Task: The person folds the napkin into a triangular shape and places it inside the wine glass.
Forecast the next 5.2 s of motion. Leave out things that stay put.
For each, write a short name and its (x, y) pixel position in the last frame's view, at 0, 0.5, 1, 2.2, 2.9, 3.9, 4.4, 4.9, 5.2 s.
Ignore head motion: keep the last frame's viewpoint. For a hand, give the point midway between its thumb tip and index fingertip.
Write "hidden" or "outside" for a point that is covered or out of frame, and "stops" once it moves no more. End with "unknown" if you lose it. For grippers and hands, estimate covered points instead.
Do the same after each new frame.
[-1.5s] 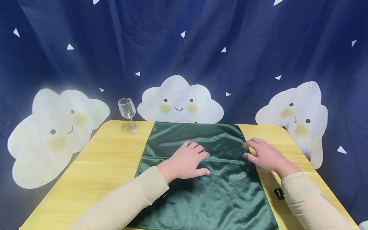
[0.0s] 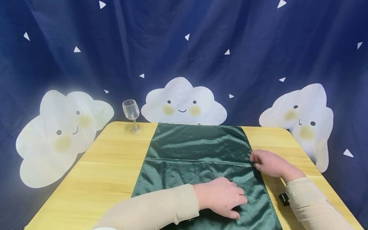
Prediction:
dark green satin napkin: (204, 169) (204, 169) (204, 169) (204, 170) (203, 169) (199, 166) (202, 180) (201, 172) (198, 168)
left hand: (240, 214) (244, 225) (244, 229) outside (251, 219) (242, 178) (224, 158) (209, 149) (202, 144)
right hand: (253, 164) (257, 167) (263, 179) (264, 187) (262, 183) (260, 178) (256, 169) (247, 162) (246, 161)

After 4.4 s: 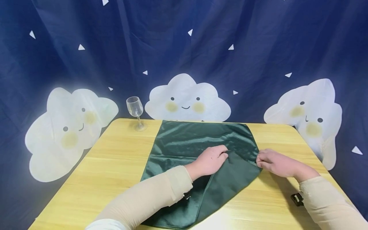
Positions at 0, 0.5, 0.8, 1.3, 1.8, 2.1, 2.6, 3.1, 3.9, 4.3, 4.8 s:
dark green satin napkin: (206, 177) (204, 169) (201, 165) (196, 163) (189, 161) (188, 158) (182, 154) stops
left hand: (228, 156) (213, 146) (206, 141) (191, 133) (179, 124) (176, 120) (167, 116) (166, 119) (163, 125) (162, 125) (162, 128)
right hand: (260, 166) (251, 159) (250, 158) (246, 148) (237, 136) (233, 131) (227, 125) (223, 123) (211, 126) (210, 128) (209, 130)

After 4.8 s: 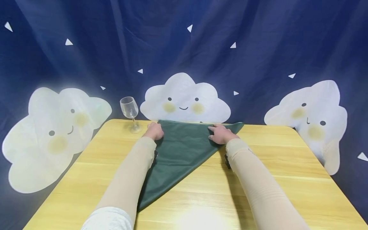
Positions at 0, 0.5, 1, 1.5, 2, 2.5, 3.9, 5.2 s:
dark green satin napkin: (178, 155) (177, 154) (178, 153) (177, 154) (176, 156) (175, 155) (183, 155) (201, 163)
left hand: (158, 130) (158, 131) (159, 130) (156, 128) (156, 136) (146, 146) (153, 145) (174, 144)
right hand: (208, 132) (207, 132) (209, 131) (214, 127) (225, 125) (230, 123) (243, 137) (282, 173)

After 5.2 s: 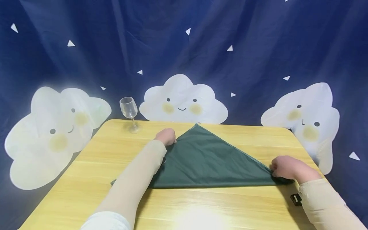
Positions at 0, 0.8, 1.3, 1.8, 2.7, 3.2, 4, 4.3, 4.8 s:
dark green satin napkin: (198, 162) (201, 169) (201, 171) stops
left hand: (172, 143) (172, 146) (173, 148) (174, 147) (188, 137) (193, 133) stops
right hand: (277, 172) (282, 182) (285, 188) (261, 167) (208, 134) (205, 133) stops

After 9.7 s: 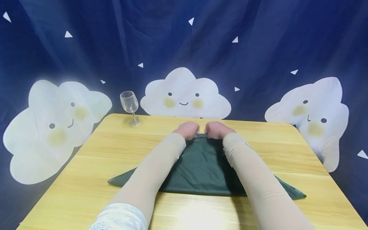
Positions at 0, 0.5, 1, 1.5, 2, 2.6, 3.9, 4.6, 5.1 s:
left hand: (193, 134) (193, 134) (193, 138) (195, 137) (195, 138) (193, 140) stops
right hand: (210, 134) (210, 135) (209, 138) (210, 138) (210, 138) (209, 141) (208, 145) stops

